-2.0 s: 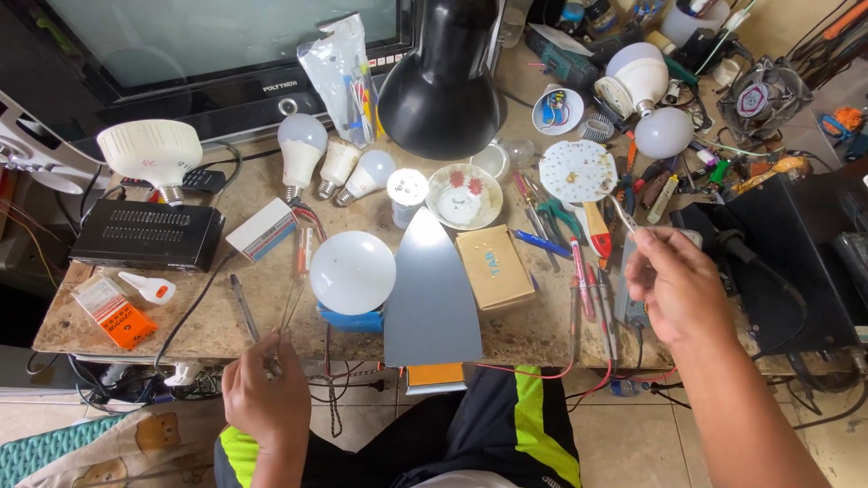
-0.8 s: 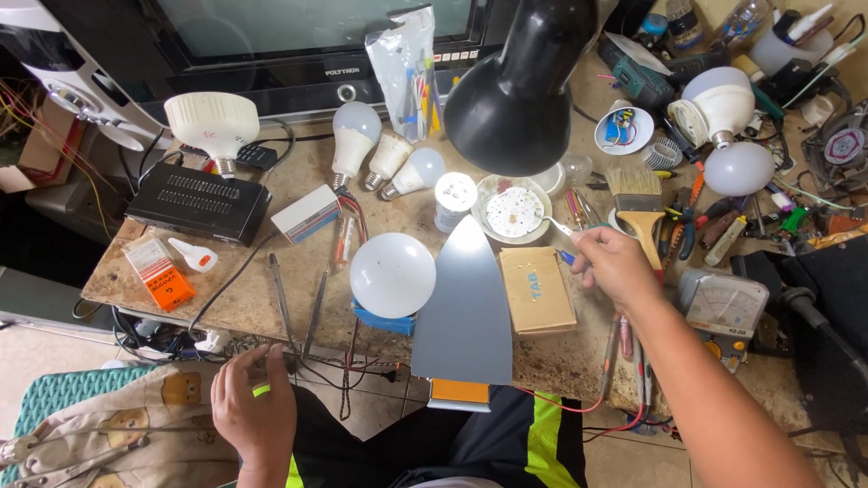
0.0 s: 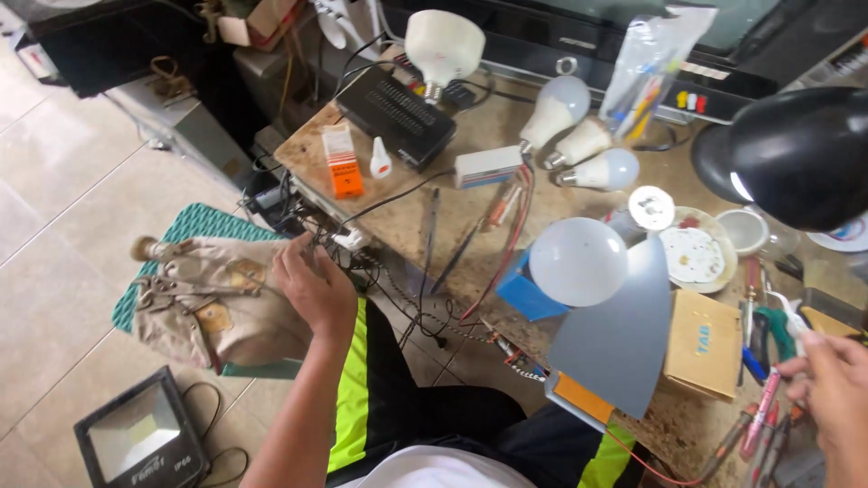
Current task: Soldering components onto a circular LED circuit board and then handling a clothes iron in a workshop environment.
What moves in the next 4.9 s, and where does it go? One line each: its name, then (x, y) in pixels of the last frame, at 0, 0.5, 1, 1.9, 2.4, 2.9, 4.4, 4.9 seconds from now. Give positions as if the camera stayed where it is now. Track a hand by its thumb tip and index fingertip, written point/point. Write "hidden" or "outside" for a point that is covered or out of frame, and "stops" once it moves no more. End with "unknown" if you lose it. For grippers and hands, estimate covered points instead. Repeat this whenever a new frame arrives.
silver curved tweezers: (793, 317) (817, 407) (722, 419) (692, 423) stops
grey and orange clothes iron with braided cord: (617, 336) (617, 336) (617, 336) (617, 336) (619, 330) (617, 349) hidden outside
left hand: (315, 253)/(309, 236) (350, 247)/(352, 237) (357, 253)/(347, 245) (352, 244)/(347, 244) (342, 251)/(339, 249) (352, 283)/(338, 274) (273, 465)/(270, 439) (353, 487)/(369, 459)
right hand: (807, 332)/(808, 339) (828, 429)/(823, 433) (718, 427)/(721, 426) (528, 357)/(584, 371) (526, 375)/(569, 375) (527, 385)/(565, 387) unknown

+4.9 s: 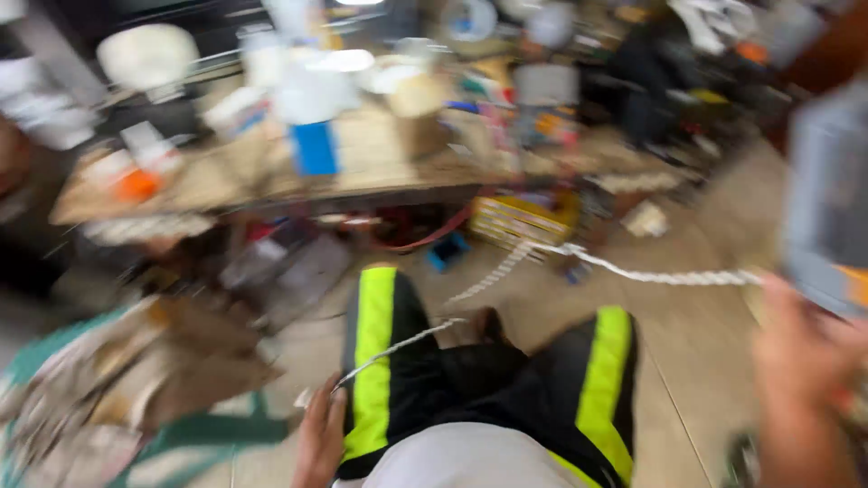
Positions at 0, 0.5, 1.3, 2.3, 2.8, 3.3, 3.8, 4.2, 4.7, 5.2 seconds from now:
grey and orange clothes iron with braided cord: (830, 203) outside outside outside outside outside outside outside hidden hidden
left hand: (340, 396)/(340, 375) (491, 346)/(483, 321) (786, 484)/(800, 485) unknown
right hand: (775, 275)/(795, 280) (728, 377)/(752, 380) (786, 468)/outside outside outside outside outside outside unknown

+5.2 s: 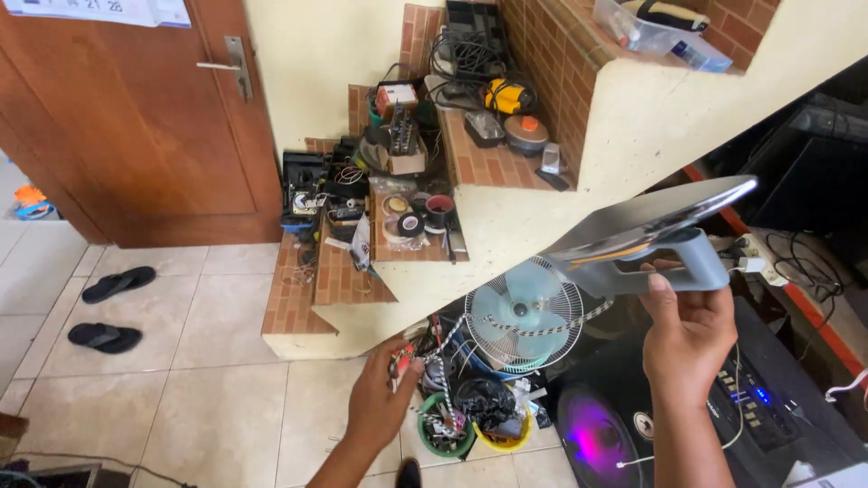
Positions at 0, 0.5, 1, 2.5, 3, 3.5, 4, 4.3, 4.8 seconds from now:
grey and orange clothes iron with braided cord: (648, 241) (701, 139) (577, 130) (508, 126) stops
left hand: (417, 362)/(408, 341) (483, 180)/(459, 192) (488, 133)/(467, 127) (353, 152)/(355, 169) (382, 212)/(380, 200) (366, 186)/(370, 204) (354, 173)/(365, 190) (357, 188)/(362, 205) (400, 196)/(393, 183)
right hand: (658, 280)/(684, 258) (699, 176)/(729, 162) (581, 157)/(598, 149) (375, 222)/(379, 197) (381, 190)/(376, 191) (374, 210)/(374, 203) (380, 251)/(376, 239) (395, 235)/(391, 239) (391, 179)/(392, 181)

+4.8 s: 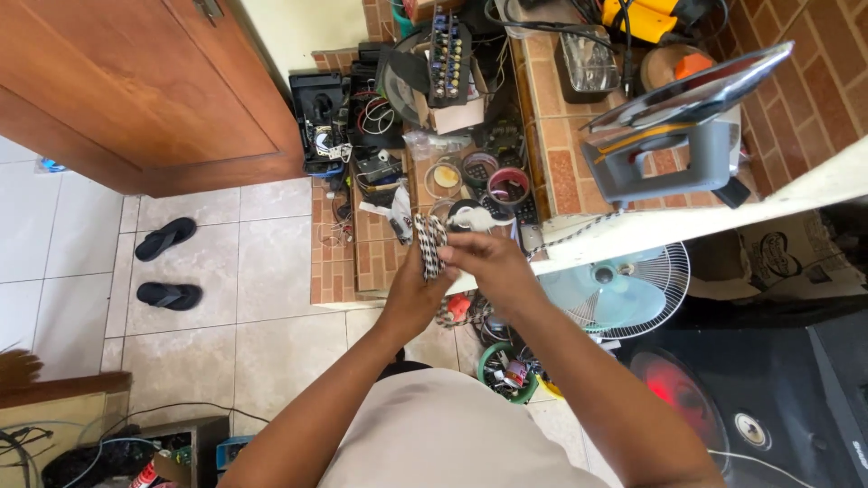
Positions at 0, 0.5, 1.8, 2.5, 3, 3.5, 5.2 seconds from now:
left hand: (459, 272)/(445, 236) (488, 285)/(477, 284) (559, 187)/(558, 173) (624, 233)/(614, 224) (659, 246)/(687, 229) (661, 236)/(670, 221) (399, 259)/(400, 260)
right hand: (442, 250)/(443, 239) (519, 305)/(512, 294) (590, 238)/(608, 197) (643, 259)/(700, 196) (735, 271)/(716, 237) (695, 236)/(684, 222) (419, 374)/(425, 373)

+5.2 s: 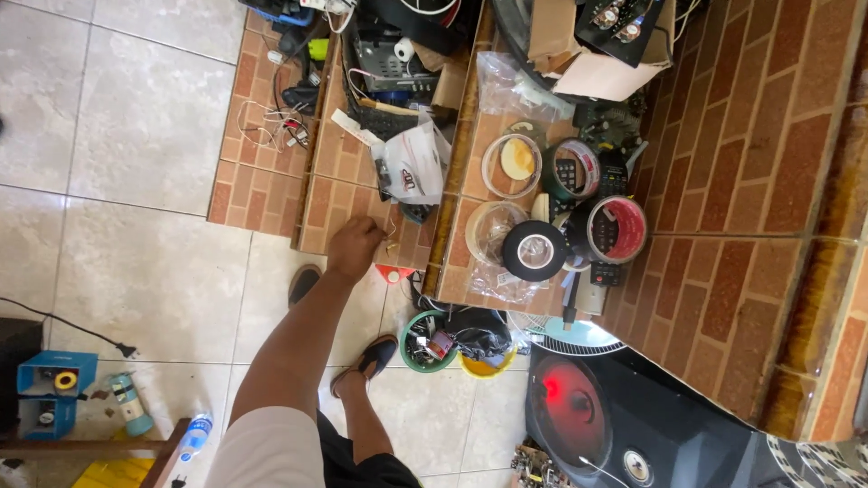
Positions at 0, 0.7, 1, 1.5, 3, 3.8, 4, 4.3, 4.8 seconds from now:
thin wire tie: (389, 230) (618, 383) outside outside hidden hidden hidden hidden outside
left hand: (382, 238)/(381, 238) (544, 422)/(548, 408) outside outside outside outside outside outside outside
right hand: (365, 395)/(370, 388) outside outside outside outside outside outside outside outside

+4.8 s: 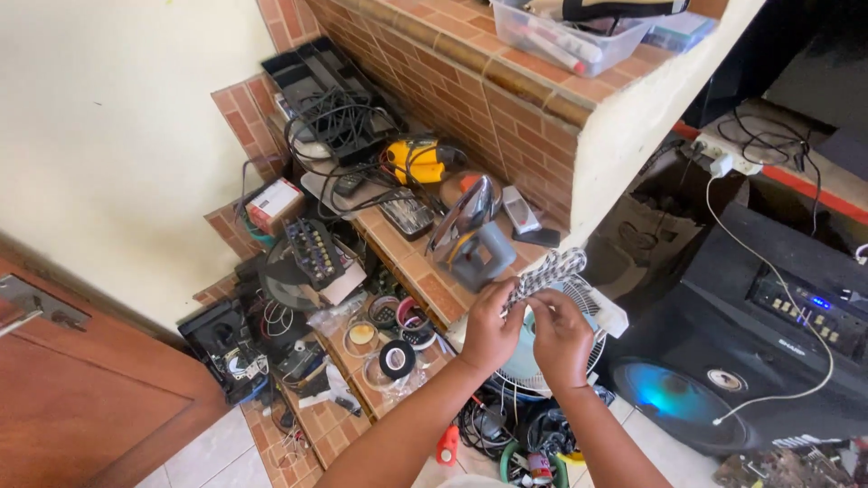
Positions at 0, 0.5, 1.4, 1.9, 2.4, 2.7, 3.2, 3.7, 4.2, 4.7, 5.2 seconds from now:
grey and orange clothes iron with braided cord: (471, 239) (471, 239) (471, 239) (471, 239) (471, 239) (471, 239) (470, 233) (480, 229) (477, 228) (447, 221) (452, 224)
left hand: (522, 298)/(520, 280) (526, 295)/(523, 283) (529, 299)/(522, 289) (527, 296)/(521, 288) (530, 291)/(524, 281) (523, 291)/(528, 280) (489, 281)/(482, 262) (501, 270)/(488, 254) (500, 270)/(487, 254) (474, 266)/(459, 249) (445, 279)/(440, 264)
right hand: (536, 301)/(536, 298) (537, 300)/(561, 292) (537, 300)/(529, 306) (537, 301)/(536, 298) (538, 291)/(535, 284) (519, 287)/(540, 295) (509, 262)/(519, 251) (524, 236)/(523, 221) (522, 268)/(530, 240) (505, 269)/(515, 258) (573, 398)/(578, 389)

